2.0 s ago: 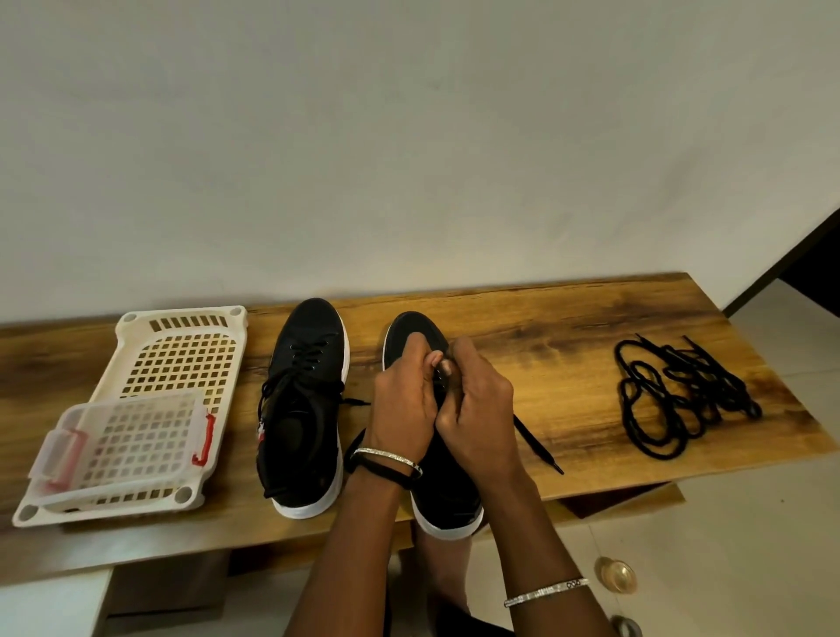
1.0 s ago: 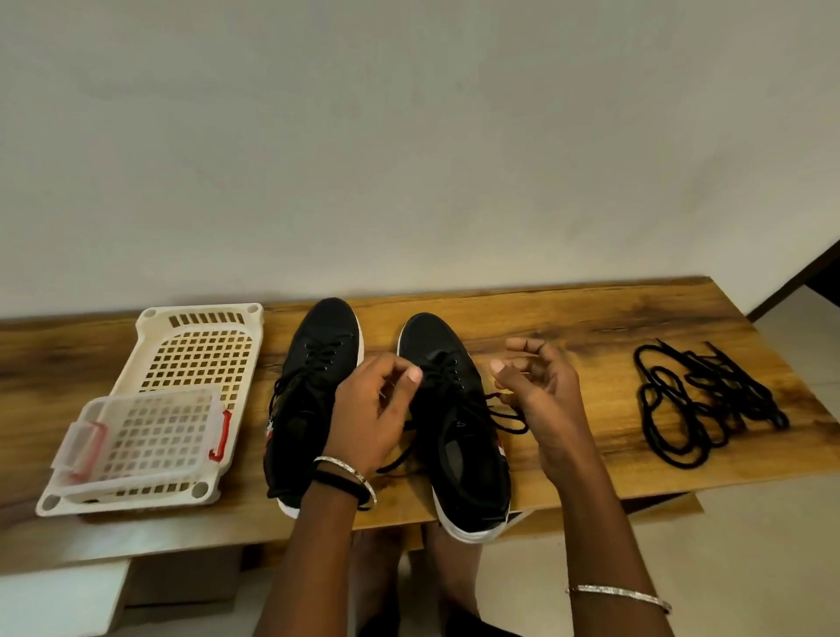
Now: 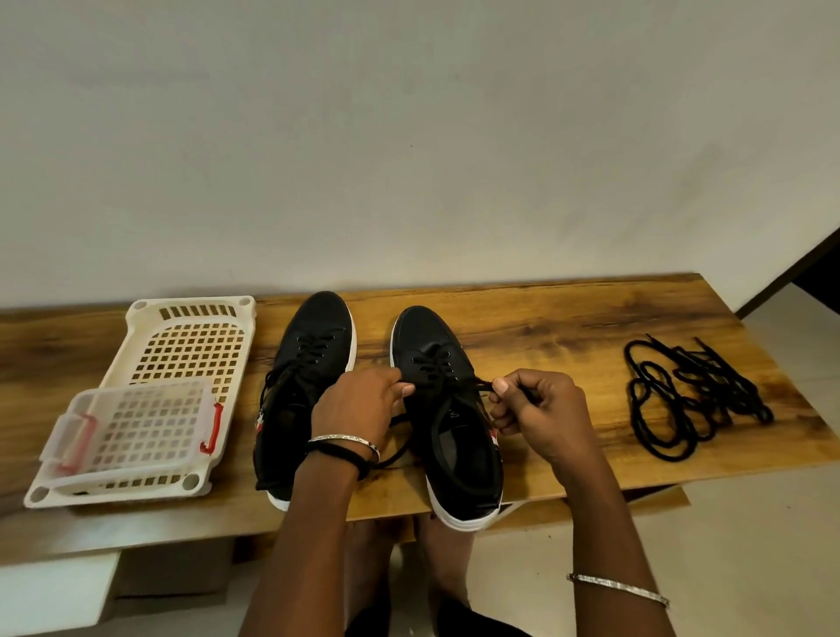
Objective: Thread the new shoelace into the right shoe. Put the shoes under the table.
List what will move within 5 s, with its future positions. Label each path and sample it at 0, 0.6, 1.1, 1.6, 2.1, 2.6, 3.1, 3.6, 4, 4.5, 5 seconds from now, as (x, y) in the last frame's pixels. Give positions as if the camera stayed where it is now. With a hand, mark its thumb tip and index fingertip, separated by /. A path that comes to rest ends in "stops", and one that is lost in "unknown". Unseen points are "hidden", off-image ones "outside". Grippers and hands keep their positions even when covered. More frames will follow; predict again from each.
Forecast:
black sneaker with white sole (right foot): (446, 415) (446, 415) (446, 415) (446, 415) (446, 415) (451, 416) (444, 414) (458, 439) (463, 482) (436, 482) (387, 359)
black sneaker with white sole (left foot): (302, 397) (302, 397) (302, 397) (302, 397) (302, 397) (302, 397) (302, 397) (302, 397) (302, 397) (297, 401) (313, 384)
black shoelace: (446, 387) (451, 385) (450, 386) (448, 381) (448, 384) (453, 382) (449, 377) (456, 377) (457, 401) (440, 409) (395, 347)
left hand: (406, 375)/(402, 392) (424, 400)/(416, 389) (422, 368)/(412, 394) (391, 328)/(400, 366) (409, 332)/(421, 375) (385, 337)/(412, 334) (407, 335)/(417, 336) (425, 361)/(426, 358) (384, 493)/(380, 488) (318, 524)/(291, 457) (330, 473)/(320, 433)
right hand: (499, 382)/(493, 402) (501, 373)/(488, 372) (487, 397)/(492, 414) (497, 338)/(491, 368) (490, 343)/(486, 369) (469, 426)/(456, 397) (464, 420)/(465, 413) (474, 409)/(475, 401) (471, 503)/(471, 470) (450, 518)/(447, 481) (408, 472)/(393, 454)

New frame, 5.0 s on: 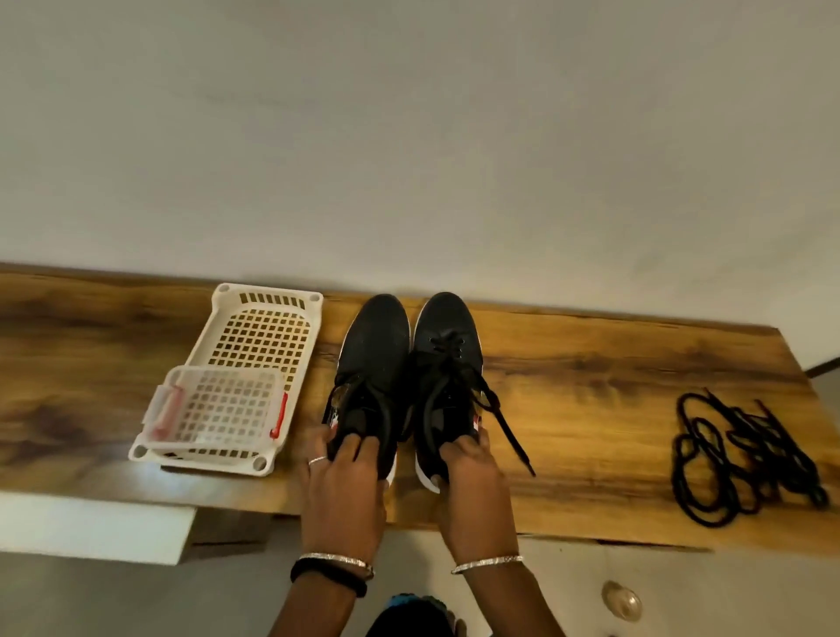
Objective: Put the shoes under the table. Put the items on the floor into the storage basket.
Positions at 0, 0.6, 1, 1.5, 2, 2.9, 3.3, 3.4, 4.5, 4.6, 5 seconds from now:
black sneaker with white sole (right foot): (445, 387) (467, 424) (496, 552) outside (467, 619) (434, 492) (429, 495) stops
black sneaker with white sole (left foot): (369, 387) (376, 421) (375, 564) outside (391, 616) (391, 492) (387, 494) stops
black shoelace: (450, 368) (477, 403) (511, 514) outside (474, 590) hidden hidden hidden hidden hidden hidden
left hand: (379, 479)/(373, 440) (402, 526)/(414, 510) outside outside outside (387, 533)/(397, 514) (377, 547)/(386, 497) (364, 576)/(372, 527) outside outside outside
right hand: (447, 489)/(435, 470) (483, 526)/(466, 505) outside outside outside (442, 533)/(435, 520) (432, 527)/(438, 495) (431, 558)/(439, 513) outside outside outside

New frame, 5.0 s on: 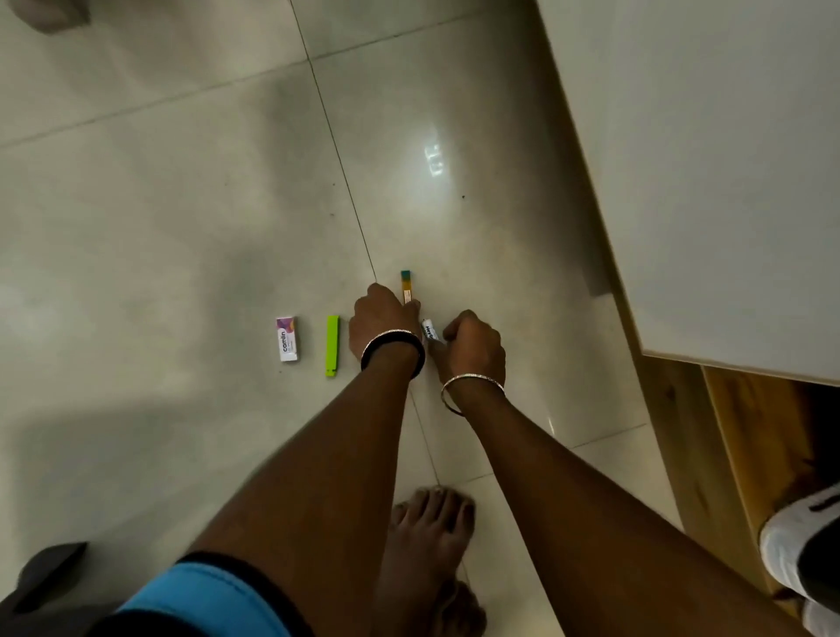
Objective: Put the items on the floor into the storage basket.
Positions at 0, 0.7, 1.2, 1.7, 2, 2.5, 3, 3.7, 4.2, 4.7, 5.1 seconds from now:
orange tube with green cap: (407, 289) (450, 351) hidden hidden hidden hidden hidden hidden hidden hidden hidden
small white tube: (430, 331) (496, 398) hidden hidden hidden hidden hidden hidden hidden hidden hidden
left hand: (412, 300)/(383, 304) (464, 377)/(454, 372) unknown
right hand: (428, 332)/(450, 334) (475, 423)/(488, 393) unknown

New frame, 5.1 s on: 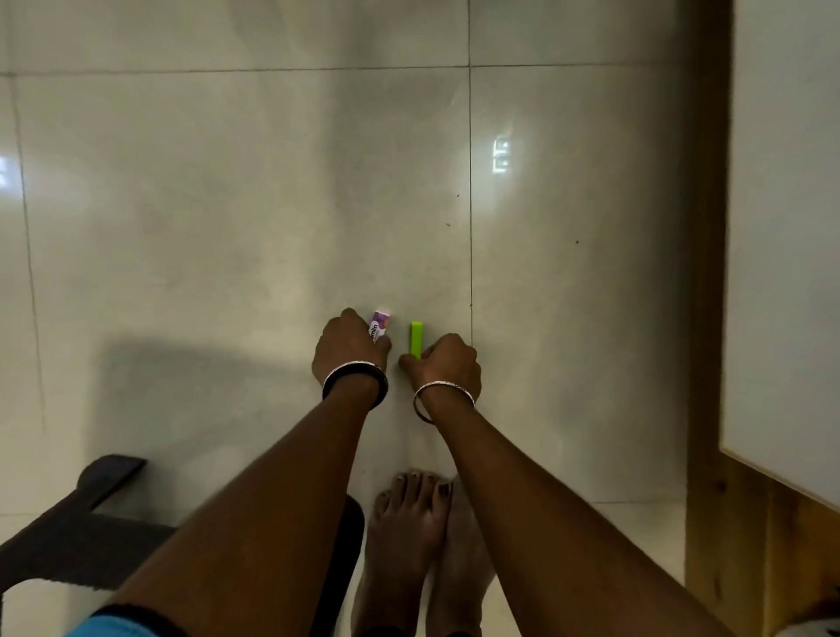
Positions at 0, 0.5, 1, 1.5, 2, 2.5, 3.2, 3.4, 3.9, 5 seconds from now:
white and purple eraser: (379, 326) (449, 388) hidden hidden hidden hidden hidden hidden hidden hidden
lime green clip: (416, 341) (514, 403) hidden hidden hidden hidden hidden hidden hidden hidden
left hand: (386, 333)/(360, 329) (470, 409)/(446, 365) unknown
right hand: (401, 356)/(425, 357) (489, 434)/(507, 427) unknown

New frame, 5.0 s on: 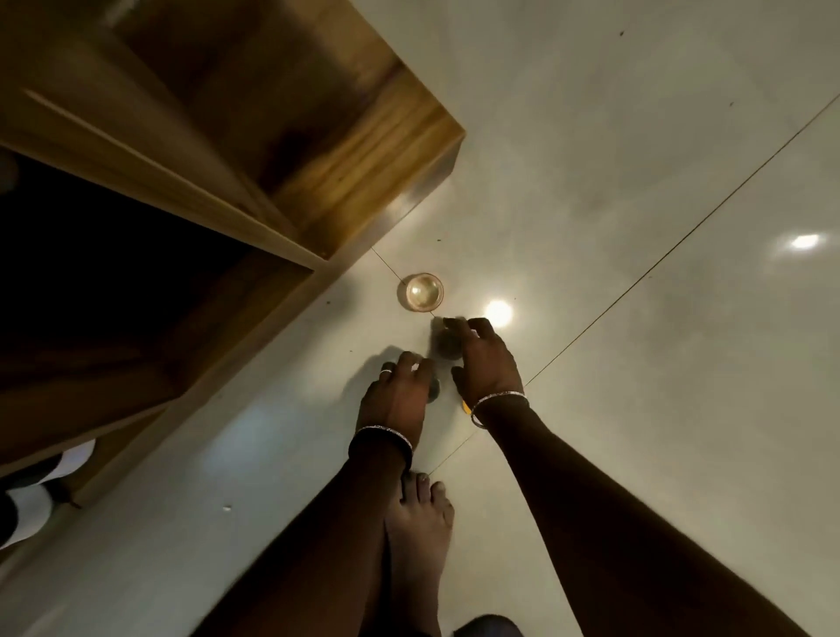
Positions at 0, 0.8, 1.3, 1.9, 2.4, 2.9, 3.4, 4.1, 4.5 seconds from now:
thin clear tape roll: (428, 387) (378, 496) hidden hidden hidden hidden hidden hidden hidden
thick grey tape roll: (449, 344) (493, 483) hidden hidden hidden hidden hidden hidden hidden
left hand: (418, 399)/(428, 361) (398, 536)/(354, 447) unknown
right hand: (468, 370)/(452, 324) (454, 523)/(485, 458) unknown

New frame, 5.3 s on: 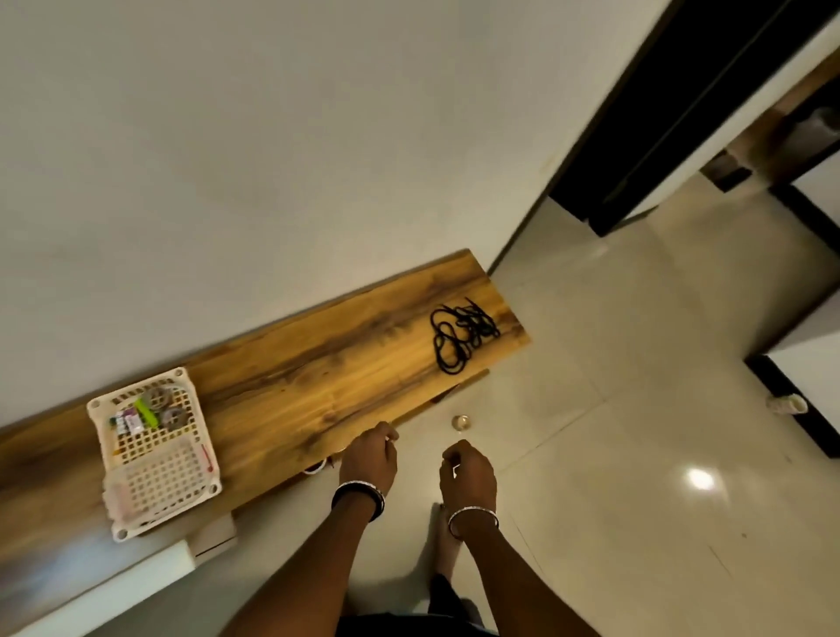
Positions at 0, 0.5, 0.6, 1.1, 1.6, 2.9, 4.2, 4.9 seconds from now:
small clear amber jar: (462, 422) (462, 422) (462, 422) (462, 422) (462, 422) (561, 372) (406, 403) outside
yellow jar lid: (478, 474) (478, 474) (478, 474) (478, 474) (478, 474) (591, 357) (478, 408) outside
left hand: (385, 439)/(395, 435) (482, 429)/(485, 427) (491, 426)/(493, 424) (482, 425)/(479, 419) (460, 436)/(469, 417) (575, 370)/(557, 372) (456, 457)/(376, 358) outside
right hand: (446, 465)/(443, 461) (549, 475)/(544, 472) (555, 475)/(550, 472) (509, 469)/(508, 463) (469, 480)/(481, 458) (584, 374)/(580, 341) (435, 318)/(443, 422) outside

